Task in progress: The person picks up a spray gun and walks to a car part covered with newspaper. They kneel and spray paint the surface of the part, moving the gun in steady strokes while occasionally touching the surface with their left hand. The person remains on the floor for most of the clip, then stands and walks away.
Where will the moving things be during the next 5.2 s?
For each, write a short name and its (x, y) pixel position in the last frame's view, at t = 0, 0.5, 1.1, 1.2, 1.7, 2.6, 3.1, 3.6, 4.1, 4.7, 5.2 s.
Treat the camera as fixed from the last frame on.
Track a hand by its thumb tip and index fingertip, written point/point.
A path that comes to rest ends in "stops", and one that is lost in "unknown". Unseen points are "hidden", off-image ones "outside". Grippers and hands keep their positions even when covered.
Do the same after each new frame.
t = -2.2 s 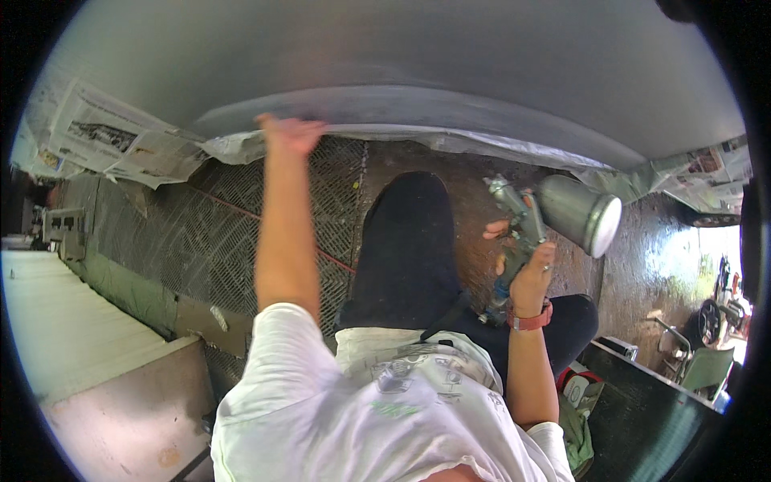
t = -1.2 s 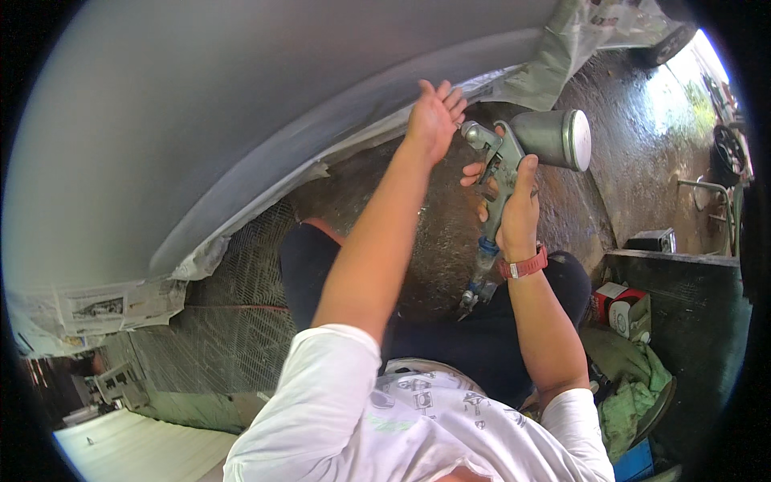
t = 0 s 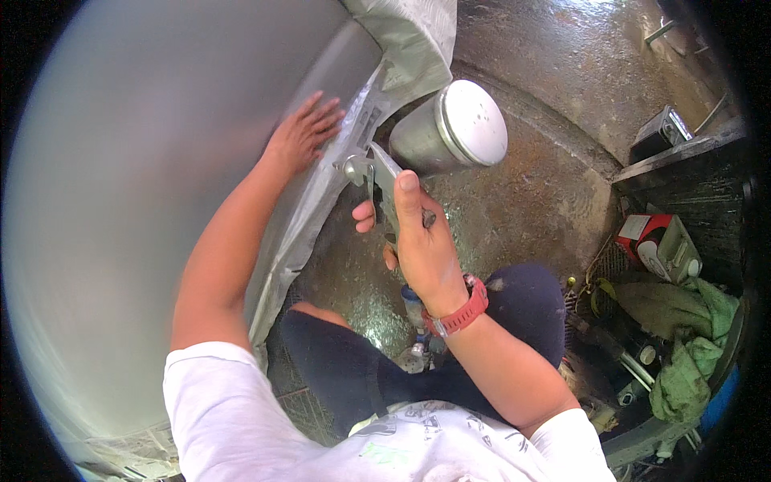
silver spray gun with paint cup: (388, 171) (399, 163) (418, 157) (417, 157) (363, 195) (375, 197) (407, 172) (391, 179) (340, 223) (268, 296) (291, 310)
left hand: (322, 154)/(341, 124) (300, 199)/(318, 155) (368, 84)/(368, 45) (358, 89)/(353, 47) (267, 280)/(249, 255) (251, 320)/(224, 322) (284, 179)/(318, 153) (238, 315)/(257, 289) (226, 374)/(243, 354) (244, 288)/(275, 278) (242, 318)/(258, 320)
right hand: (406, 170)/(366, 185) (410, 168)/(387, 157) (435, 159)/(399, 153) (442, 156)/(395, 157) (380, 187)/(348, 198) (394, 178)/(361, 179) (430, 152)/(384, 152) (405, 165)/(376, 163) (341, 224)/(330, 200) (252, 303)/(268, 277) (277, 323)/(294, 290)

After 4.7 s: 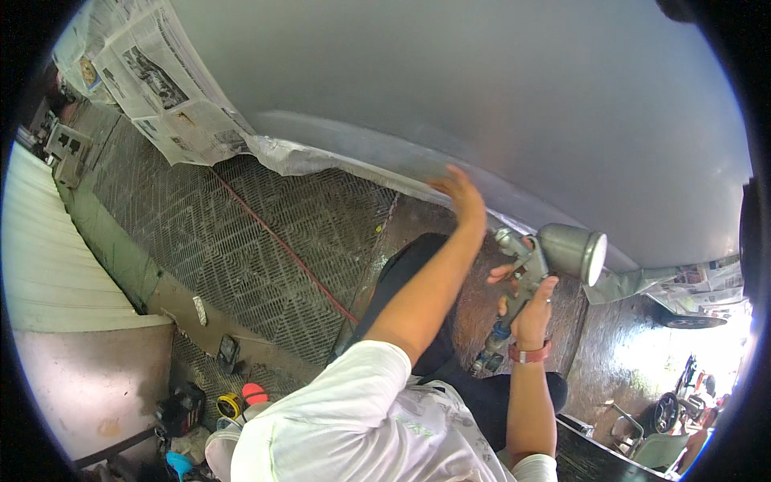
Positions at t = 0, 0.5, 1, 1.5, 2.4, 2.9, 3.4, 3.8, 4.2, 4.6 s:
silver spray gun with paint cup: (535, 264) (511, 276) (508, 276) (512, 274) (508, 272) (515, 272) (512, 273) (511, 268) (511, 272) (522, 270)
left hand: (441, 163)/(428, 180) (399, 159)/(372, 163) unknown
right hand: (561, 278)/(527, 244) (531, 287)/(505, 260) (530, 290)/(504, 257) (532, 287)/(508, 258) (533, 295)/(504, 252) (543, 300)/(514, 248) (543, 299)/(509, 247) (545, 301)/(503, 242) (540, 303)/(506, 248) (553, 305)/(516, 241)

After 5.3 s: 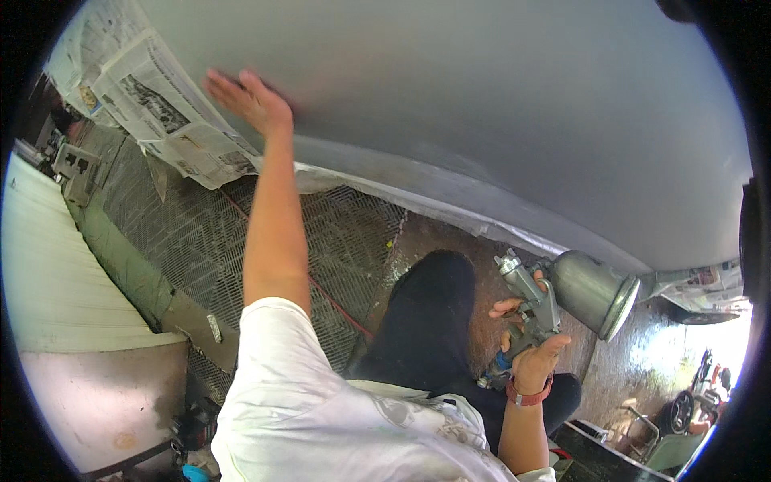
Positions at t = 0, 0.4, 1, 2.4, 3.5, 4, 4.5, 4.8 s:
silver spray gun with paint cup: (542, 306) (550, 308) (545, 306) (589, 298) (585, 317) (601, 322) (603, 326) (607, 329)
left hand: (246, 69)/(210, 72) (532, 199)/(546, 175) (409, 147)/(353, 131) (551, 207)/(584, 187) (349, 16)/outside (532, 190)/(573, 202) (628, 181)/(664, 190) (627, 233)/(652, 238)
right hand: (574, 343)/(533, 277) (579, 343)/(545, 279) (570, 333)/(543, 277) (607, 334)/(577, 269) (599, 348)/(576, 291) (611, 345)/(597, 299) (610, 341)/(594, 307) (613, 345)/(600, 312)

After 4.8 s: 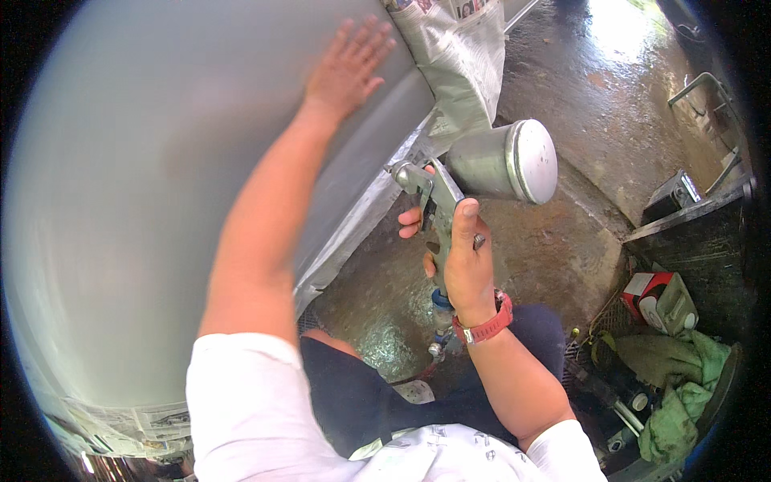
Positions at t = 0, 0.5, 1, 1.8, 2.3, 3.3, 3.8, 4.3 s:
silver spray gun with paint cup: (445, 193) (428, 200) (425, 206) (424, 225) (412, 232) (458, 191) (454, 195) (441, 210)
left hand: (381, 83)/(394, 42) (279, 265)/(283, 236) (369, 111)/(358, 68) (177, 386)/(184, 395) (180, 234)/(130, 240) (170, 129)/(106, 125) (117, 381)/(114, 393) (212, 340)/(223, 352)
right hand: (469, 194)/(420, 195) (456, 200)/(410, 191) (452, 204)/(410, 193) (446, 226)/(413, 206) (444, 242)/(401, 211) (498, 193)/(435, 175) (489, 198)/(442, 178) (474, 211)/(427, 194)

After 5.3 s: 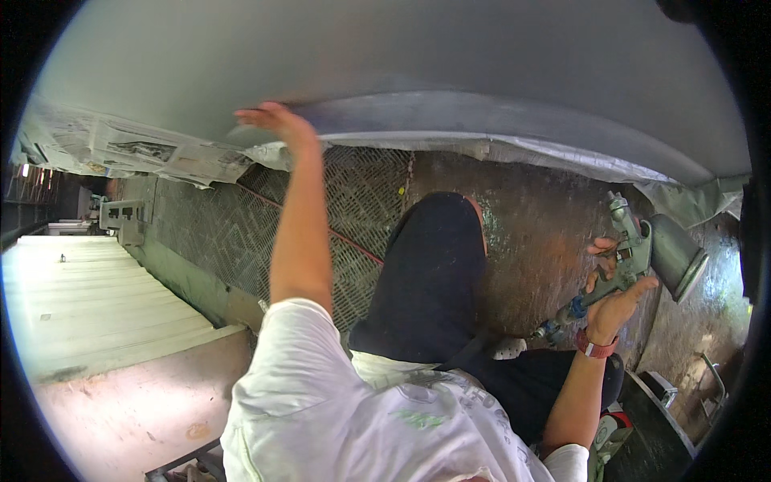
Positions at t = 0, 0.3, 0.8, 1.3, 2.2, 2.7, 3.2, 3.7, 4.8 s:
silver spray gun with paint cup: (636, 251) (639, 264) (641, 261) (664, 270) (668, 261) (674, 269) (674, 271) (656, 261) (643, 245)
left hand: (267, 103)/(238, 115) (213, 126)/(224, 127) (312, 103)/(329, 117) (540, 79)/(536, 99) (528, 121)/(560, 130) (630, 145)/(651, 156) (595, 133)/(633, 130) (371, 114)/(395, 89) (496, 103)/(514, 70)
right hand: (660, 283)/(632, 225) (662, 299)/(634, 237) (662, 289)/(630, 231) (681, 290)/(652, 243) (677, 278)/(653, 242) (680, 286)/(664, 250) (685, 291)/(665, 245) (673, 285)/(645, 234) (663, 265)/(626, 228)

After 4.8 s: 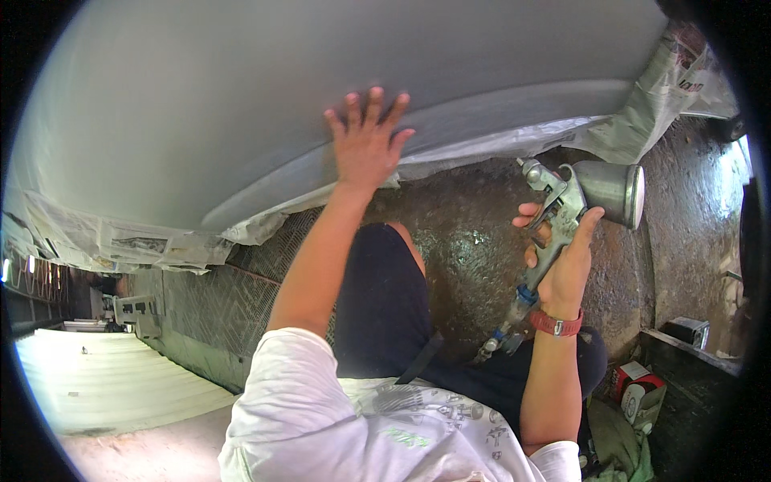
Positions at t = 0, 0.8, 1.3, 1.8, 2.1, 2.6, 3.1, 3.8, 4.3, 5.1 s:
silver spray gun with paint cup: (570, 200) (548, 198) (552, 204) (498, 251) (534, 261) (509, 258) (499, 264) (461, 251) (378, 269) (371, 263)
left hand: (394, 136)/(388, 101) (414, 148)/(409, 114) (198, 216)/(199, 223) (414, 158)/(390, 123) (249, 202)/(223, 206) (247, 195)/(269, 190) (375, 129)/(409, 136) (372, 212)/(376, 169) (266, 220)/(246, 195) (266, 191)/(293, 181)
right hand: (602, 208)/(546, 192) (583, 205)/(528, 194) (583, 211)/(535, 200) (524, 279)/(498, 216) (564, 309)/(532, 221) (528, 296)/(507, 235) (513, 291)/(481, 255) (482, 269)/(444, 239) (385, 289)/(383, 251) (370, 282)/(379, 245)

